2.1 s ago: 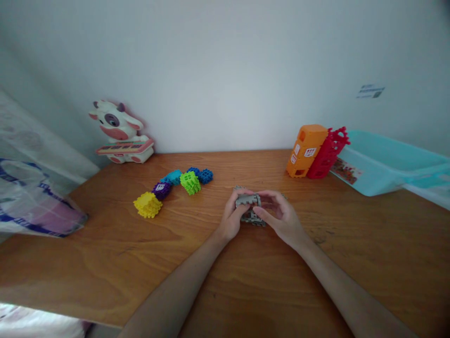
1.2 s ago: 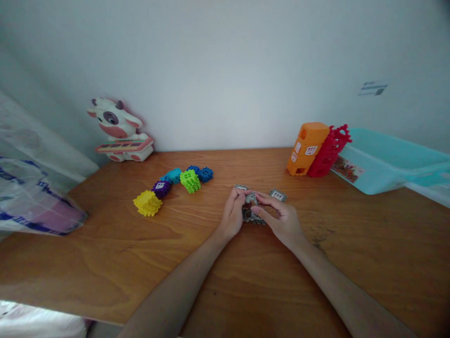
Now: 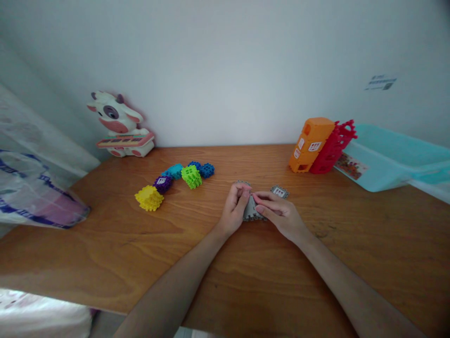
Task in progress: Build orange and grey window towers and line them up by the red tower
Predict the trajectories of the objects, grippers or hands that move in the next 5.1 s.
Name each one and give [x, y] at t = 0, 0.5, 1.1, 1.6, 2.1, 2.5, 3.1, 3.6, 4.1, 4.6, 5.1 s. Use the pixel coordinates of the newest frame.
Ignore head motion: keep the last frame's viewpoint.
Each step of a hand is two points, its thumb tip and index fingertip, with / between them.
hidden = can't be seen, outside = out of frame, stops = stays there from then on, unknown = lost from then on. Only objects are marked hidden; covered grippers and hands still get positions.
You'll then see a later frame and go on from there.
grey block tower: [250, 207] [250, 196] [261, 194] [251, 193] [225, 183] [232, 181] [234, 186] [239, 189] [240, 186] [246, 197] [248, 193]
grey window panel: [258, 211] [258, 211] [258, 211] [258, 211] [260, 208] [274, 193] [285, 186] [285, 186] [278, 182] [275, 184] [272, 189]
left hand: [249, 191]/[250, 190] [251, 198]/[242, 184] [264, 207]/[256, 182] [246, 186]/[249, 183] [211, 175]/[232, 177] [220, 177]/[236, 175] [223, 177]/[241, 177] [236, 180]/[244, 179] [228, 174]/[250, 179] [241, 183]/[249, 185] [245, 182]/[247, 178]
right hand: [256, 207]/[250, 198] [257, 207]/[257, 184] [260, 217]/[268, 179] [255, 213]/[265, 177] [252, 213]/[253, 199] [262, 194]/[268, 184] [284, 179]/[280, 183] [274, 185]/[274, 187] [273, 186]/[274, 183] [278, 183]/[275, 185] [274, 187]/[270, 188]

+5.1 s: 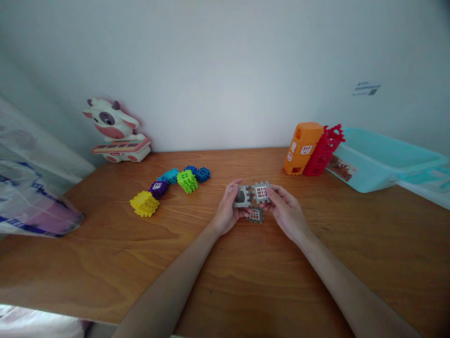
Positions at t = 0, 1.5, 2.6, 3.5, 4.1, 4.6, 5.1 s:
grey block tower: [243, 196] [242, 200] [244, 200] [250, 201] [219, 186] [223, 190] [236, 195]
grey window panel: [262, 192] [260, 200] [265, 201] [260, 197] [211, 171] [219, 174] [231, 178]
grey window panel: [255, 216] [255, 216] [255, 216] [255, 216] [255, 216] [256, 215] [270, 196]
left hand: [238, 185]/[241, 181] [248, 195]/[243, 190] [248, 197]/[243, 189] [258, 210]/[252, 189] [207, 177]/[216, 175] [210, 178]/[222, 175] [224, 181]/[236, 180]
right hand: [267, 190]/[263, 190] [261, 194]/[259, 202] [253, 202]/[256, 199] [255, 203]/[258, 191] [249, 216]/[248, 205] [251, 218]/[250, 201] [261, 197]/[266, 186]

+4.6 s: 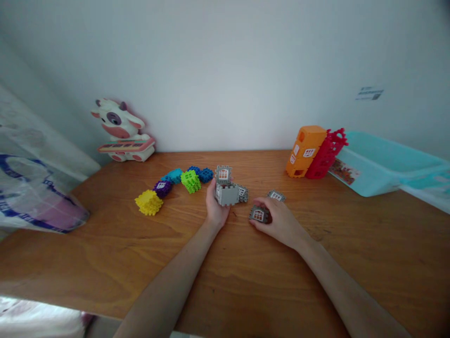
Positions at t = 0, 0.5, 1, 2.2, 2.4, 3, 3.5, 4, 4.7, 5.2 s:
grey block tower: [226, 191] [239, 196] [250, 207] [255, 210] [256, 211] [258, 210] [259, 211] [262, 208] [240, 194] [235, 189]
grey window panel: [223, 175] [235, 179] [251, 189] [257, 193] [258, 194] hidden hidden hidden hidden hidden
grey window panel: [259, 215] [273, 197] [276, 195] [274, 195] [274, 196] [272, 197] [274, 199] hidden hidden hidden
left hand: [214, 178]/[225, 176] [228, 182]/[239, 180] [244, 196]/[250, 197] [253, 198]/[260, 198] [254, 201]/[259, 194] [255, 204]/[260, 194] [258, 207]/[262, 196] [266, 224]/[262, 198] [226, 181]/[237, 179] [221, 178]/[234, 176]
right hand: [253, 219]/[252, 202] [264, 198]/[268, 187] [274, 189]/[274, 187] [265, 194]/[258, 190] [266, 193]/[259, 190] [260, 201]/[259, 199] [261, 201]/[260, 202] [272, 209]/[260, 198] [282, 188]/[280, 186] [271, 199]/[275, 191]

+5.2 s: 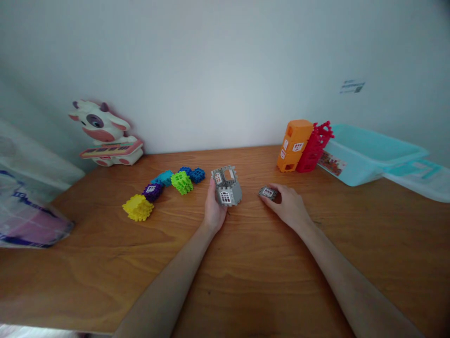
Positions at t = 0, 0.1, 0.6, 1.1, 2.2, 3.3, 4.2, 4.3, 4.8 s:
grey block tower: [227, 188] [228, 187] [236, 190] [244, 196] [242, 196] [251, 202] [251, 202] [248, 198] [248, 195]
grey window panel: [268, 192] [269, 190] [272, 185] [268, 186] [264, 183] [273, 212] [280, 218] [279, 219] [270, 208]
left hand: [213, 178]/[226, 175] [214, 178]/[227, 174] [224, 180]/[234, 179] [235, 189]/[238, 186] [233, 186]/[238, 187] [256, 212]/[252, 190] [255, 207]/[252, 192] [251, 202]/[250, 193] [240, 192]/[247, 198]
right hand: [263, 196]/[267, 187] [264, 193]/[268, 185] [278, 177]/[268, 184] [268, 183]/[266, 185] [265, 187]/[267, 177] [256, 195]/[258, 202] [258, 201]/[259, 207] [258, 198]/[258, 201] [251, 214]/[261, 176]

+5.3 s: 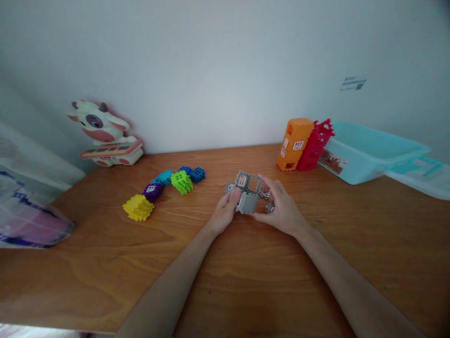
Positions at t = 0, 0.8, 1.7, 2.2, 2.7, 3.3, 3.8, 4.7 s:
grey window panel: [270, 207] hidden [272, 180] [258, 195] [259, 196] stops
left hand: [238, 190]/[249, 192] [241, 193]/[238, 186] [244, 194]/[238, 187] [247, 195]/[244, 189] [251, 199]/[244, 189] [250, 198]/[245, 189] [250, 198]/[246, 189] [253, 202]/[247, 189]

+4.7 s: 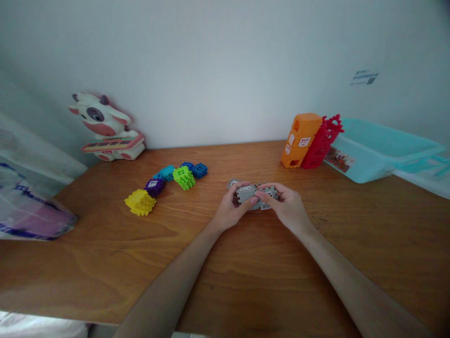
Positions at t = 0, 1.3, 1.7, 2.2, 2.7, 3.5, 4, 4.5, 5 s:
grey block tower: [249, 195] [246, 190] [246, 189] [247, 191] [250, 193] [248, 197] [245, 195] [247, 191] [219, 178]
grey window panel: [266, 194] [254, 186] [253, 185] [256, 187] [258, 188] [255, 191] [244, 186] hidden hidden
left hand: [257, 198]/[251, 185] [252, 196]/[241, 181] [251, 196]/[241, 181] [255, 203]/[239, 180] [256, 203]/[251, 185] [256, 203]/[254, 186] [238, 184]/[247, 191] [238, 185]/[244, 184] [211, 172]/[221, 171]
right hand: [257, 193]/[258, 189] [262, 190]/[252, 192] [260, 200]/[255, 190] [263, 201]/[258, 195] [267, 198]/[273, 190] [260, 199]/[256, 182] [263, 198]/[257, 186] [270, 186]/[265, 183] [267, 194]/[271, 183]

